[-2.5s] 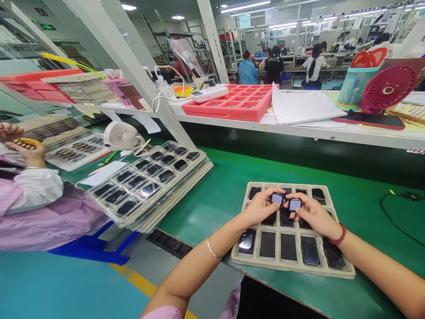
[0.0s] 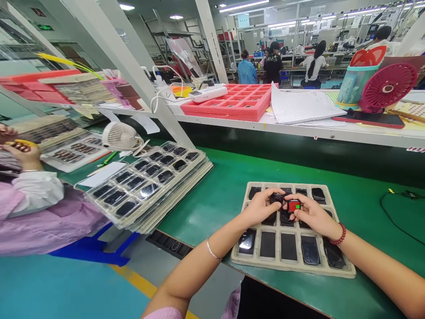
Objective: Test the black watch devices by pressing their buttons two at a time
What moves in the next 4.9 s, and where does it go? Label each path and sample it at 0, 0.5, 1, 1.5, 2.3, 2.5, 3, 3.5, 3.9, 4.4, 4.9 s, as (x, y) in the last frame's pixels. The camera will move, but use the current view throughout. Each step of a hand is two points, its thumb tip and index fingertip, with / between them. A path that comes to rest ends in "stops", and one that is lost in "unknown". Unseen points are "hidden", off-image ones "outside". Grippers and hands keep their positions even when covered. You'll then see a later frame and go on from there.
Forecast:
right hand: (294, 214)/(285, 199) (293, 206)/(286, 202) (292, 208)/(287, 205) (293, 212)/(286, 205) (293, 212)/(287, 202) (293, 213)/(286, 200) (293, 212)/(287, 200) (292, 214)/(287, 207) (294, 209)/(289, 210) (293, 214)/(291, 214) (294, 212)/(290, 208)

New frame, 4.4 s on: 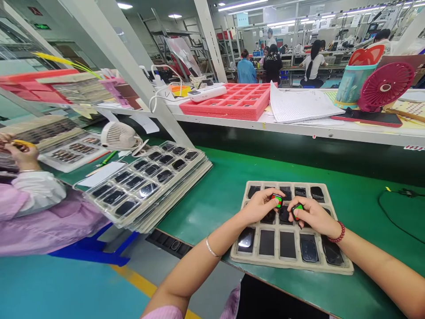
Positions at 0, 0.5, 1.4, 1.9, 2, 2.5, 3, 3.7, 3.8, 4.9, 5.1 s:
black smartwatch body: (277, 200) (277, 199) (277, 197) (278, 197) (279, 198) (279, 199) (279, 201) (277, 199) (277, 199) (273, 188) (269, 184)
black smartwatch body: (297, 210) (296, 208) (294, 207) (296, 205) (296, 205) (295, 203) (295, 205) (294, 204) (294, 205) (297, 193) (302, 189)
left hand: (283, 200)/(286, 197) (280, 205)/(285, 197) (279, 204)/(284, 192) (279, 206)/(285, 190) (280, 205)/(286, 190) (280, 202)/(286, 191) (280, 198)/(286, 194) (281, 203)/(286, 192) (281, 203)/(285, 192) (271, 184)/(280, 186) (262, 176)/(279, 189)
right hand: (291, 213)/(289, 212) (292, 210)/(288, 207) (293, 212)/(286, 206) (293, 214)/(287, 198) (293, 214)/(286, 199) (294, 212)/(287, 199) (292, 213)/(285, 201) (293, 213)/(285, 200) (294, 213)/(285, 200) (302, 194)/(290, 190) (308, 186)/(291, 193)

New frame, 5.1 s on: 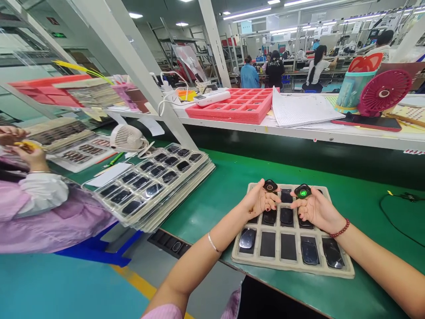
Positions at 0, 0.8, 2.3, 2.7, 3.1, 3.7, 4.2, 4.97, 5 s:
black smartwatch body: (270, 186) (281, 198) stops
black smartwatch body: (303, 191) (297, 205) stops
left hand: (264, 178)/(280, 191) (282, 208)/(287, 190) (282, 207)/(287, 193) (281, 208)/(287, 194) (281, 207)/(288, 194) (281, 207)/(288, 195) (283, 202)/(287, 196) (281, 207)/(288, 194) (281, 206)/(288, 195)
right hand: (309, 188)/(292, 195) (293, 214)/(289, 199) (294, 214)/(288, 203) stops

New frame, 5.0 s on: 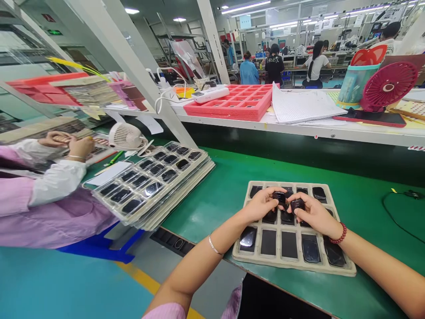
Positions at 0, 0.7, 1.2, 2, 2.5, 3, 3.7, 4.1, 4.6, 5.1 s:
left hand: (280, 204)/(287, 192) (279, 205)/(287, 192) (280, 205)/(287, 193) (280, 205)/(287, 194) (280, 205)/(288, 194) (280, 205)/(288, 194) (276, 190)/(285, 194) (285, 207)/(287, 192) (286, 206)/(287, 192) (277, 191)/(286, 194)
right hand: (293, 211)/(287, 201) (293, 211)/(287, 202) (292, 212)/(286, 203) (293, 212)/(287, 203) (293, 213)/(286, 203) (292, 212)/(286, 203) (298, 196)/(288, 202) (292, 211)/(286, 201) (292, 210)/(285, 200) (298, 196)/(287, 204)

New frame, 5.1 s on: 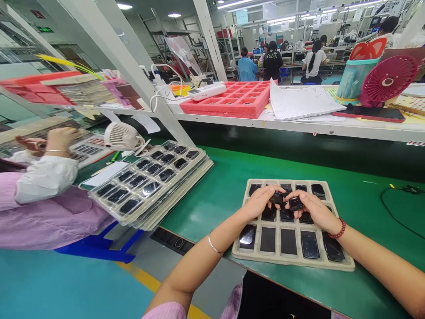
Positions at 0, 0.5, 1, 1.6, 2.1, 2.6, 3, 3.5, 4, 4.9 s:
left hand: (278, 189)/(286, 193) (284, 205)/(286, 189) (283, 201)/(288, 191) (282, 201)/(287, 191) (280, 192)/(286, 192) (282, 196)/(287, 192) (279, 192)/(286, 192) (280, 205)/(286, 189) (281, 205)/(286, 191) (284, 203)/(287, 192)
right hand: (299, 194)/(288, 202) (293, 208)/(287, 197) (294, 199)/(286, 199) (295, 198)/(287, 199) (296, 197)/(287, 200) (296, 197)/(286, 200) (297, 195)/(287, 200) (295, 209)/(287, 196) stops

